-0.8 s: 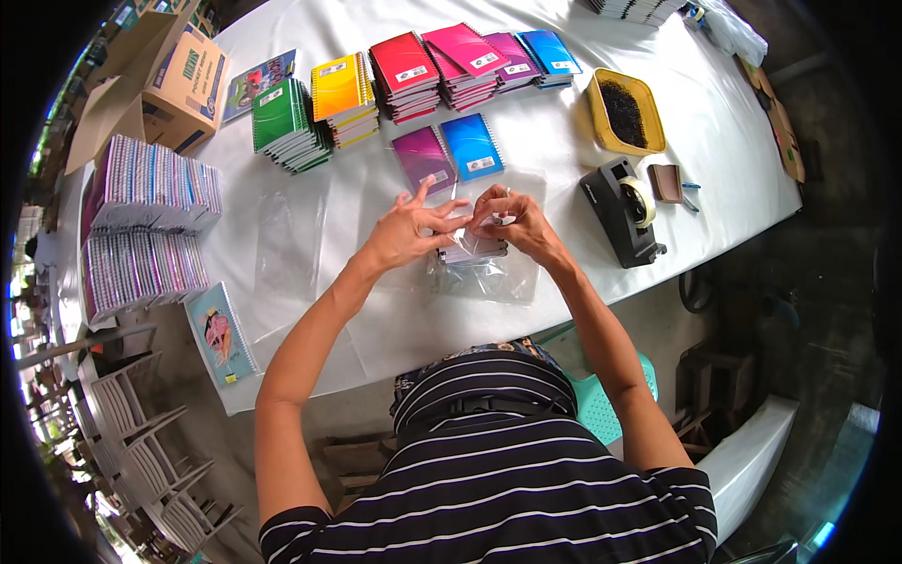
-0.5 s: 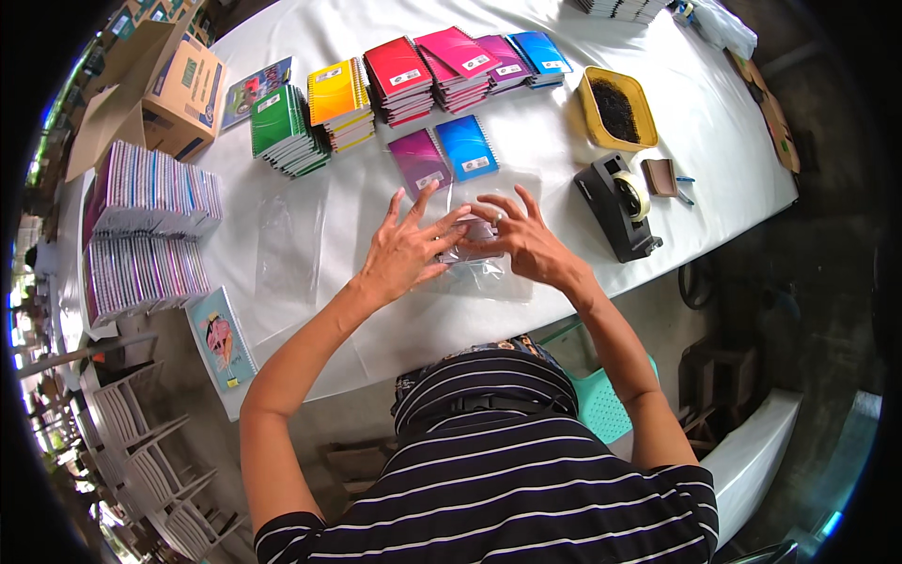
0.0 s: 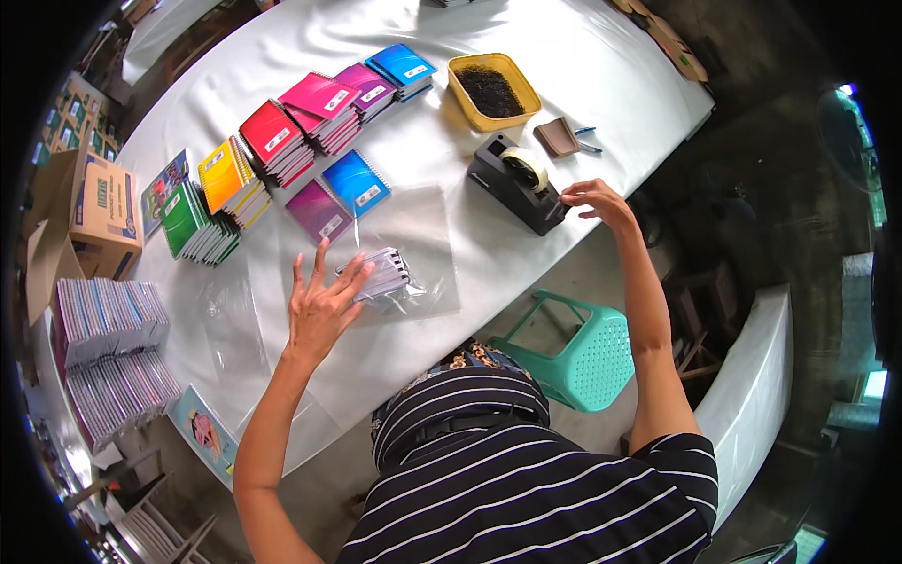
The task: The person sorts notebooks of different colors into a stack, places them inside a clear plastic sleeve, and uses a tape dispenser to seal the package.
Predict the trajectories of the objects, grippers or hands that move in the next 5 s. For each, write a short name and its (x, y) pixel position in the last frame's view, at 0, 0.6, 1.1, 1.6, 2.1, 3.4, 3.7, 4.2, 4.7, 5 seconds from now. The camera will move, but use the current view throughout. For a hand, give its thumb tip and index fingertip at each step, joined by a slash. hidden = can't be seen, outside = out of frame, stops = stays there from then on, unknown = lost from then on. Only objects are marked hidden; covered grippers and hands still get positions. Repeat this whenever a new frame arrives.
stack of notebooks in clear plastic sleeve: (376, 275) (378, 275) (383, 277) (388, 269) (360, 276) stops
left hand: (355, 306)/(370, 266) (357, 306)/(371, 266) (366, 301)/(376, 263) (387, 279)/(392, 227) (346, 315)/(309, 262) (364, 301)/(364, 288) (377, 291)/(379, 282) (365, 281)/(363, 265) (361, 320)/(353, 293) (359, 316)/(359, 284)
right hand: (562, 198)/(563, 201) (579, 220)/(588, 218) (381, 292)/(389, 306) (395, 286)/(398, 290) (392, 293)/(386, 243) (412, 288)/(411, 287) (410, 299)/(406, 297) (400, 309)/(397, 293) (400, 304)/(391, 283) (405, 299)/(382, 271)

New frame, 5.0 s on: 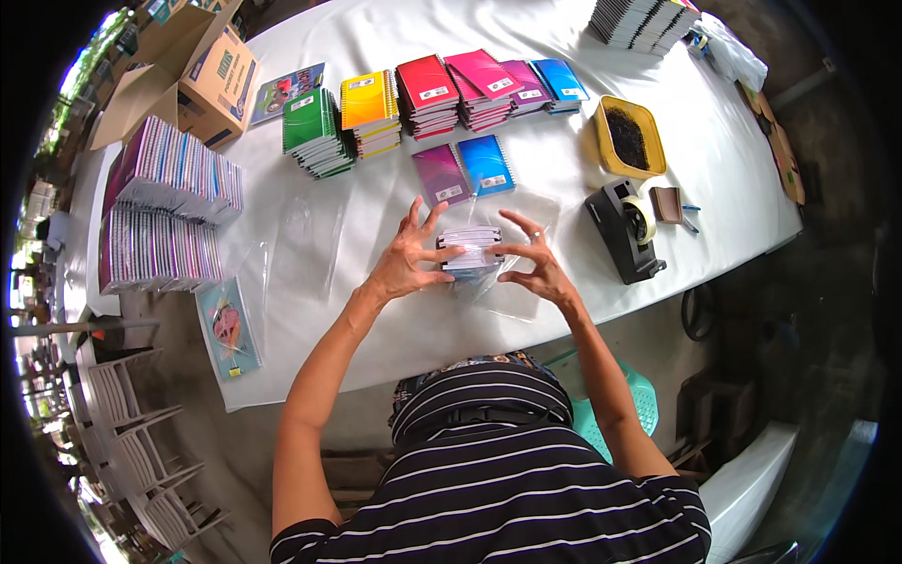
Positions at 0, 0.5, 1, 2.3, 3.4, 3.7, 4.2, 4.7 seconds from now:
left hand: (448, 284)/(464, 255) (453, 280)/(464, 256) (459, 261)/(466, 243) (446, 270)/(472, 237) (442, 274)/(467, 237) (454, 275)/(477, 241) (459, 272)/(480, 238) (484, 257)/(495, 217)
right hand: (499, 286)/(491, 252) (490, 280)/(486, 254) (481, 254)/(486, 245) (599, 254)/(592, 240) (658, 286)/(657, 290) (658, 292)/(662, 294) (479, 265)/(488, 281) (479, 269)/(481, 285)

